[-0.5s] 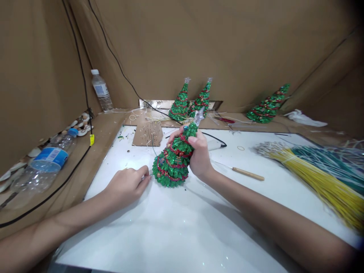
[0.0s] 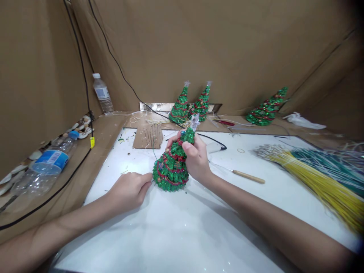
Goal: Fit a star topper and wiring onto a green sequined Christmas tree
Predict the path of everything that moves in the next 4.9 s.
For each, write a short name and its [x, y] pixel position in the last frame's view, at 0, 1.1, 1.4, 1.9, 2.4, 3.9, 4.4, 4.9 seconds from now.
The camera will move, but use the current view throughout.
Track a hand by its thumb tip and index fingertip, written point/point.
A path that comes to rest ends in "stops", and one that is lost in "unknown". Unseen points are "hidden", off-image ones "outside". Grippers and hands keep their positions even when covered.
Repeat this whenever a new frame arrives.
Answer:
green sequined Christmas tree with star topper: [175, 161] [177, 161] [179, 161] [179, 160] [180, 161] hidden [182, 156] [182, 156]
left hand: [148, 183]/[145, 190] [172, 151]/[172, 146] [173, 146]/[174, 147] [174, 145]/[175, 148] [175, 144]/[168, 154] [154, 174]/[150, 181] [153, 177]/[144, 182] [152, 176]/[144, 184]
right hand: [180, 141]/[175, 143] [169, 149]/[176, 141] stops

